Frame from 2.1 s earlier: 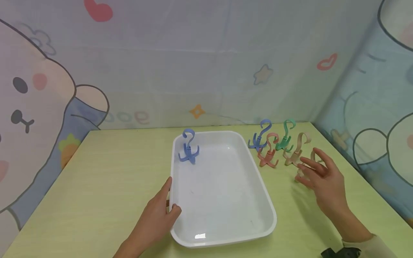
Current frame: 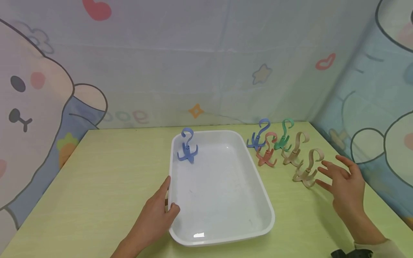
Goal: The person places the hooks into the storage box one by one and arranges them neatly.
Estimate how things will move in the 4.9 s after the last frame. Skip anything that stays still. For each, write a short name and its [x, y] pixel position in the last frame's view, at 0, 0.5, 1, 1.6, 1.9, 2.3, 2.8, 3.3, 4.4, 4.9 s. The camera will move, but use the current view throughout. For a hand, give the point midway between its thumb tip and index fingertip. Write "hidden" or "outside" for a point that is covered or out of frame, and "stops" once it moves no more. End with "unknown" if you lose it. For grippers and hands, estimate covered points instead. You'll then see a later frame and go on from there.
beige plastic hook: [308, 170] [308, 170] [308, 170] [308, 170] [307, 170] [306, 169] [304, 170] [303, 171] [299, 168] [296, 166]
right hand: [323, 157] [322, 152] [316, 148] [309, 146] [306, 146] [304, 146] [305, 147] [305, 147] [301, 143] [298, 142]

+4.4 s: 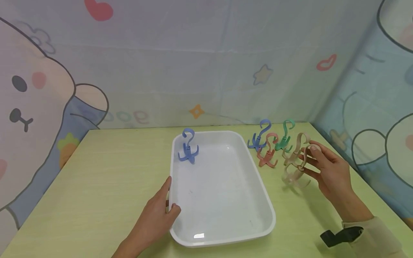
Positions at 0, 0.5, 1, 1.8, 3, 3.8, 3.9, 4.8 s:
beige plastic hook: [300, 168] [297, 167] [294, 165] [288, 161] [276, 153] [270, 152] [269, 152] [259, 148]
right hand: [302, 144] [299, 142] [298, 140] [290, 135] [278, 127] [272, 126] [271, 125] [260, 121]

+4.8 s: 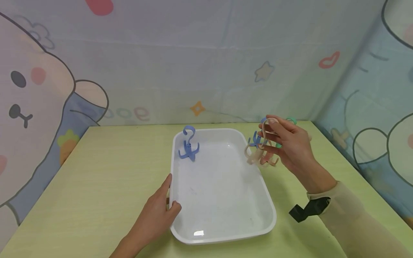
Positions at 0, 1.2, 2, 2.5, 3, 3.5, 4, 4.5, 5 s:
beige plastic hook: [260, 146] [245, 146] [234, 145] [230, 144] [229, 144] [228, 145] [226, 145] [224, 145] [222, 145]
right hand: [262, 119] [246, 118] [234, 118] [230, 118] [229, 120] [227, 121] [227, 122] [223, 121] [219, 123]

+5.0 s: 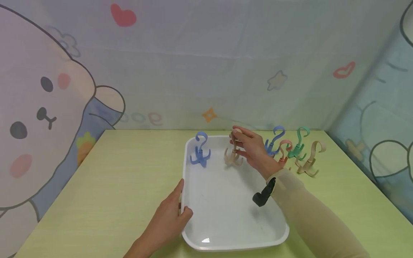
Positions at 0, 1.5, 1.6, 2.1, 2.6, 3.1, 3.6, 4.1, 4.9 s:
right hand: [231, 129] [229, 131] [228, 131] [233, 129] [242, 128] [250, 126] [255, 124] [262, 126] [271, 132]

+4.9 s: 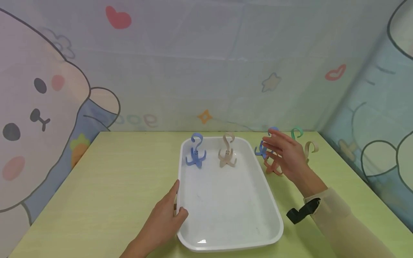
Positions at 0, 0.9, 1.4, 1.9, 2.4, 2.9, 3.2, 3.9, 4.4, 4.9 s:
right hand: [265, 132] [274, 139] [279, 141] [285, 143] [289, 144] [284, 142] [281, 141] [274, 140] stops

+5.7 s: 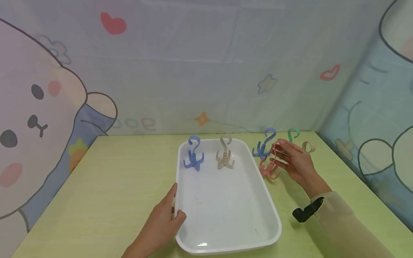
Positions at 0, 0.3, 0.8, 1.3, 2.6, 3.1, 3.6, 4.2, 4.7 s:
pink plastic hook: [272, 162] [272, 161] [272, 159] [273, 157] [264, 155] [257, 155] [253, 154] [245, 156] [237, 159]
right hand: [273, 141] [273, 140] [273, 137] [274, 135] [265, 129] [256, 129] [251, 127] [244, 128] [236, 133]

